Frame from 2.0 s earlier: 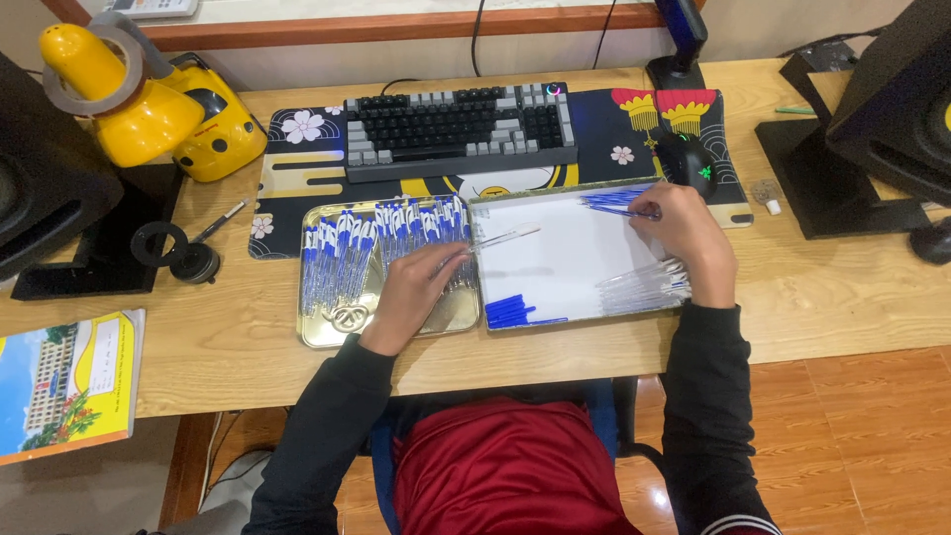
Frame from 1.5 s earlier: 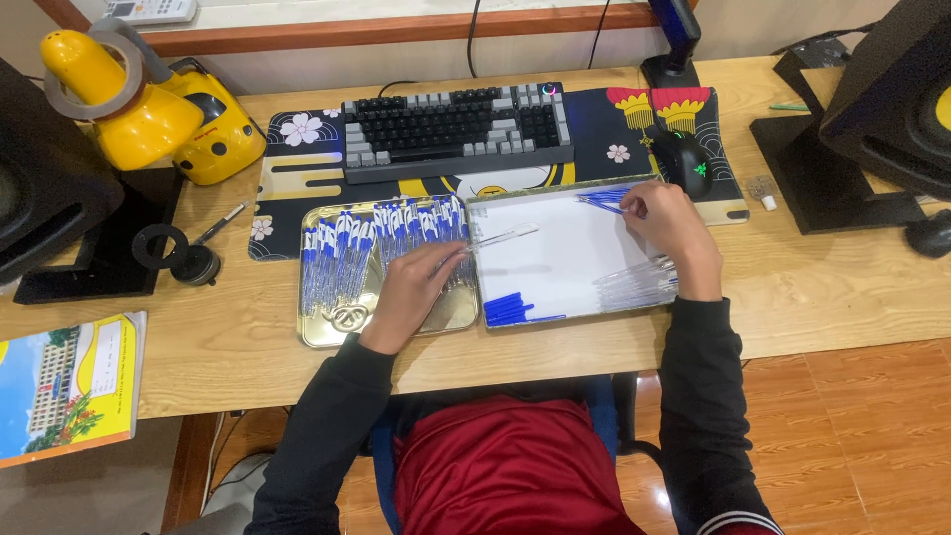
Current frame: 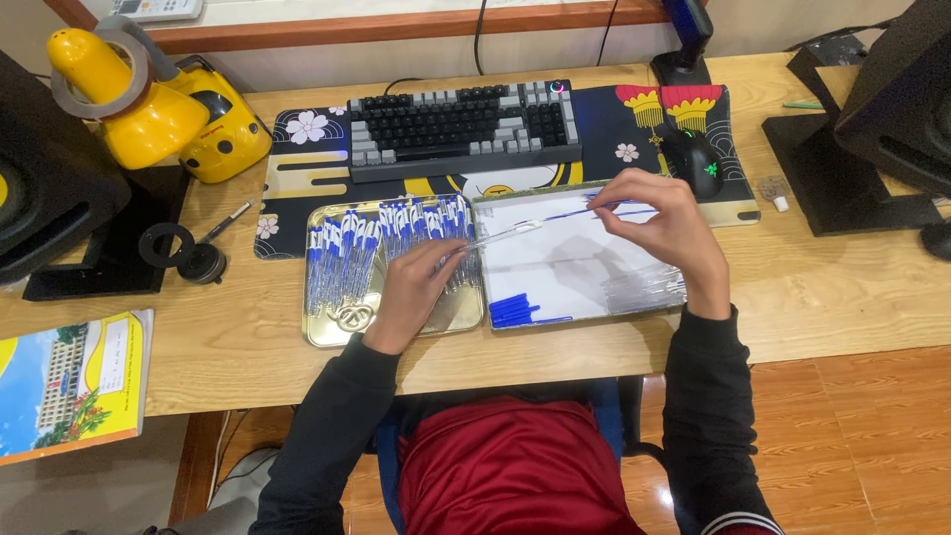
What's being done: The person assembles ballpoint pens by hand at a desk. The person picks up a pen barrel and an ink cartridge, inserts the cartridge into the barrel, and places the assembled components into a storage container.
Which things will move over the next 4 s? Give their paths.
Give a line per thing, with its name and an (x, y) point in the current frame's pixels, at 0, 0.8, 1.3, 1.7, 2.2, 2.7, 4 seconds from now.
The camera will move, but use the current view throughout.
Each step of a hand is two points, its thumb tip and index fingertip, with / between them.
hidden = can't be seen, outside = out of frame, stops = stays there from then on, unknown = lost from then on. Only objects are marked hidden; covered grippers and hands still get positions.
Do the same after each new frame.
blue ink cartridge: (576, 213) (567, 221) (508, 228) (494, 228) stops
right hand: (593, 215)/(585, 207) (578, 225)/(570, 217) (544, 236)/(549, 150) (597, 198)/(564, 142) (514, 301)/(511, 291) (512, 308)/(514, 302) (547, 222)/(545, 210)

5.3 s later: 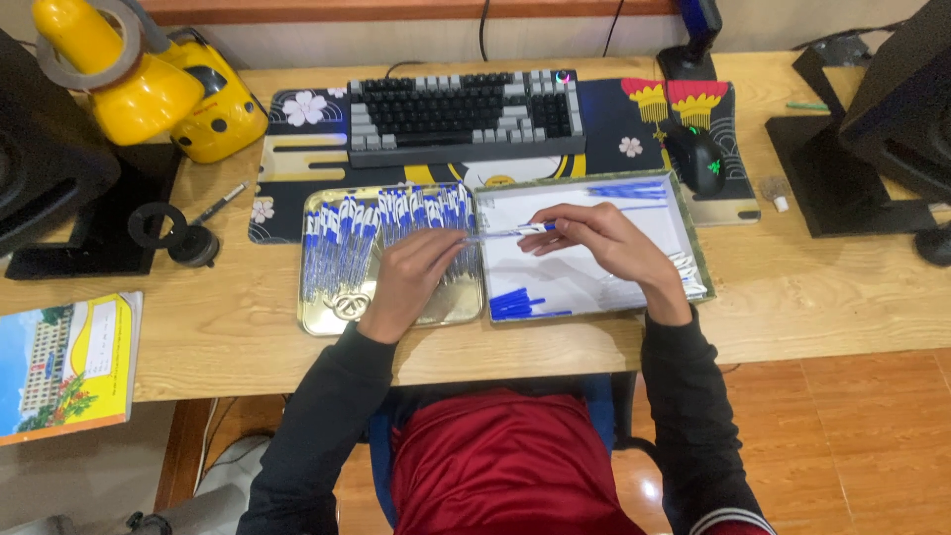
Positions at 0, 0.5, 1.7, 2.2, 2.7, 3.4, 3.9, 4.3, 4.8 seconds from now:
clear pen barrel with white clip: (504, 233) (501, 234) (498, 260) (444, 197) hidden hidden hidden hidden hidden
blue ink cartridge: (498, 233) (496, 236) (492, 258) (444, 205) hidden hidden hidden hidden hidden
blue pen push button: (550, 226) (546, 227) (536, 266) (440, 154) hidden hidden hidden hidden hidden
clear pen barrel with white clip: hidden hidden hidden hidden hidden hidden (600, 254) (506, 252) (498, 242)
left hand: (461, 246)/(469, 237) (457, 248)/(458, 246) (472, 258)/(477, 253) (450, 243)/(441, 265) (461, 243)/(441, 270) (445, 232)/(440, 268) (471, 246)/(466, 270) (488, 267)/(493, 250) (469, 257)/(471, 240)
right hand: (558, 223)/(526, 229) (559, 224)/(515, 209) (525, 273)/(498, 262) (536, 227)/(525, 200) (594, 257)/(589, 240) (611, 269)/(606, 261) (617, 229)/(610, 220) (530, 264)/(514, 227) (540, 222)/(525, 203)

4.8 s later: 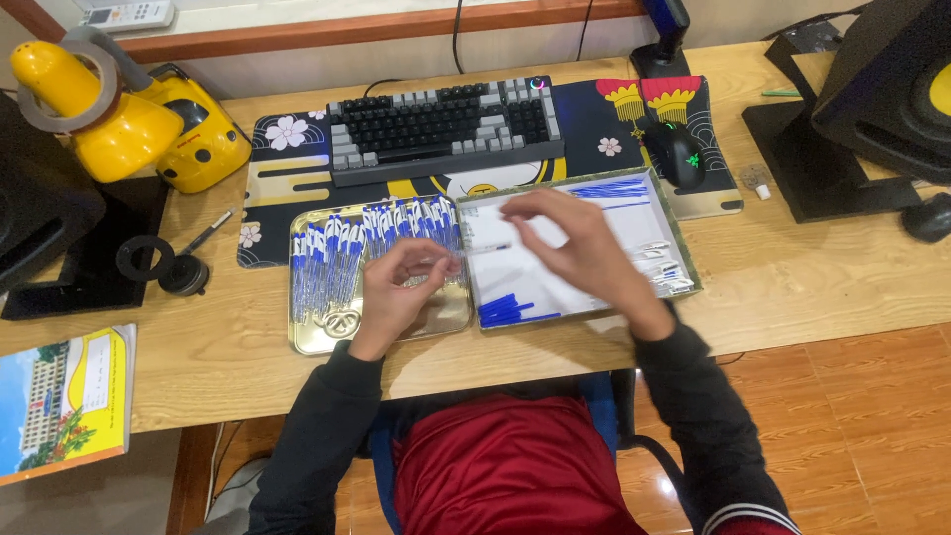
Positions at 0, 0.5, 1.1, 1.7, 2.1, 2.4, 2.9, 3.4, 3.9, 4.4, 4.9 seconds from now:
clear pen barrel with white clip: (475, 251) (478, 238) (449, 220) (450, 218) (455, 222) (454, 221) (453, 220) (452, 223) (464, 211) (491, 231) (495, 219)
left hand: (448, 267)/(448, 251) (444, 257)/(440, 242) (419, 239)/(414, 228) (418, 236)/(414, 223) (421, 239)/(417, 225) (420, 240)/(417, 224) (419, 240)/(417, 224) (420, 240)/(419, 228) (427, 245)/(428, 229) (468, 275)/(465, 248) (456, 255)/(454, 252)
right hand: (513, 229)/(496, 211) (605, 254)/(610, 257) (480, 246)/(473, 233) (485, 240)/(479, 232) (487, 241)/(487, 241) (478, 236)/(480, 234) (483, 242)/(479, 235) (485, 241)/(481, 240) (497, 235)/(486, 191) (482, 244)/(476, 231) (484, 237)/(481, 217)

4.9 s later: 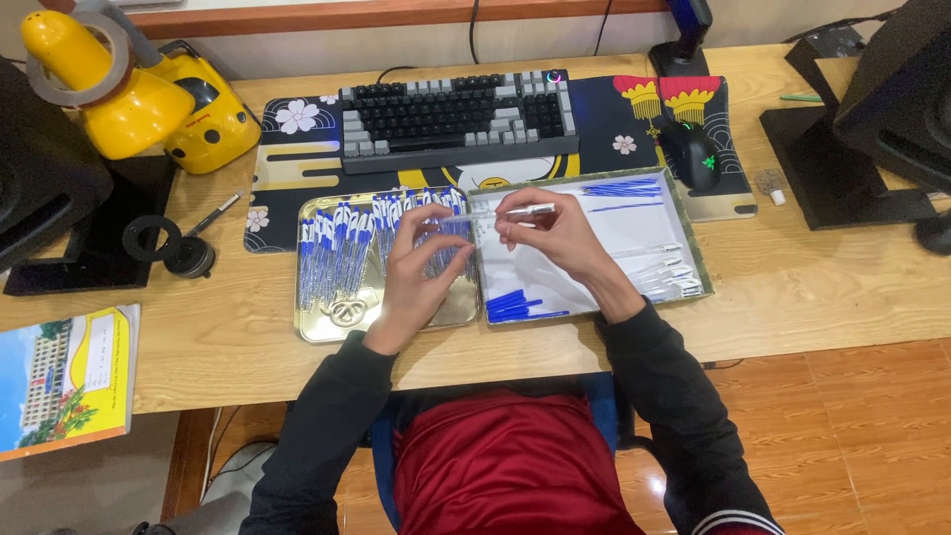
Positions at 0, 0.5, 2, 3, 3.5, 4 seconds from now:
clear pen barrel with white clip: (510, 213) (526, 182) (525, 182) (528, 185) (534, 186) (537, 190)
left hand: (470, 248)/(468, 244) (488, 223)/(477, 229) (476, 192)/(489, 184) (477, 192)/(491, 186) (487, 201)/(501, 192) (491, 210)/(501, 190)
right hand: (498, 230)/(496, 210) (529, 195)/(529, 180) (578, 169)/(571, 165) (588, 163)/(579, 160) (575, 173)/(571, 157) (568, 182)/(566, 161)

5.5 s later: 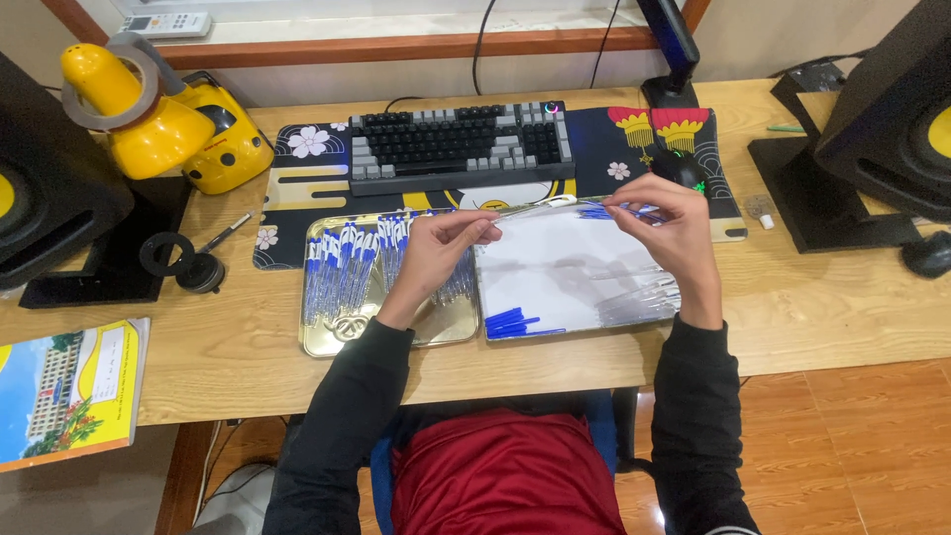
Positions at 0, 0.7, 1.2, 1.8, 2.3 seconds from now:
clear pen barrel with white clip: (536, 210) (538, 212) (540, 218) (545, 229) (547, 249)
blue ink cartridge: (612, 205) (609, 208) (602, 213) (571, 228) (543, 248)
left hand: (487, 225)/(497, 213) (489, 229)/(499, 216) (491, 232)/(501, 221) (494, 237)/(503, 223) (507, 248)/(518, 232)
right hand: (603, 209)/(603, 204) (594, 211)/(594, 206) (597, 217)/(595, 214) (595, 232)/(593, 229) (585, 215)/(550, 177)

